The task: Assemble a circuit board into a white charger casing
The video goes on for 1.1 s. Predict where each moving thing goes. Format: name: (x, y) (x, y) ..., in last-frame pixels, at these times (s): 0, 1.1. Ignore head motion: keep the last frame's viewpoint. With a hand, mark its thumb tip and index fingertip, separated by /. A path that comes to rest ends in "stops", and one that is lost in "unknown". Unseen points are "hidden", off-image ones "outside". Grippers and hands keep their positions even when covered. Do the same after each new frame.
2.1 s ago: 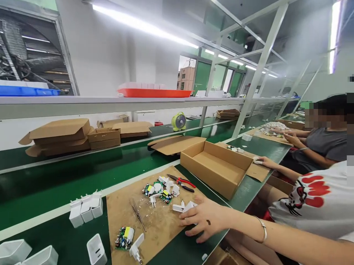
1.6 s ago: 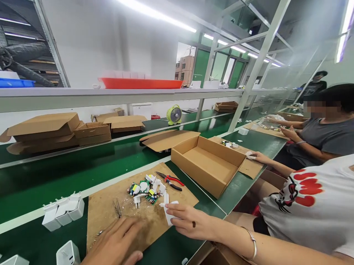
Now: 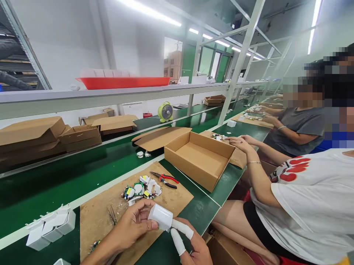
white charger casing: (161, 216) (124, 219)
red-handled pliers: (164, 178) (170, 186)
left hand: (159, 223)/(159, 207) (126, 198)/(135, 202)
right hand: (175, 232)/(169, 219) (167, 190)/(171, 197)

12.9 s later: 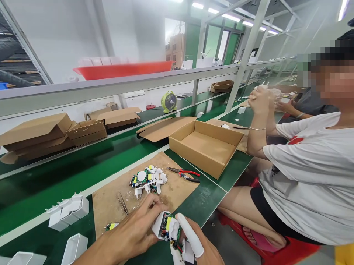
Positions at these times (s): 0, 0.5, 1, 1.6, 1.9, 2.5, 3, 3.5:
white charger casing: (159, 225) (157, 227) (156, 226) (156, 226) (156, 228) stops
left hand: (156, 232)/(171, 215) (155, 236)/(170, 215) (155, 236)/(168, 213) (158, 238)/(167, 214) (156, 238)/(167, 216) (154, 242)/(167, 219) (156, 242)/(169, 219) (156, 240)/(168, 217)

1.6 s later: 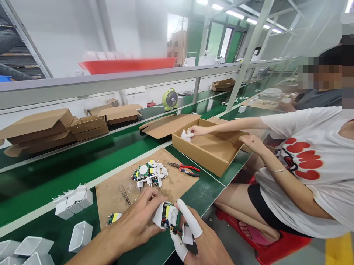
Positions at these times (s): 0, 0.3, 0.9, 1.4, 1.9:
right hand: (184, 231)/(179, 202) (186, 233)/(179, 206) (188, 237)/(184, 210) (187, 234)/(184, 207) (187, 234)/(184, 205)

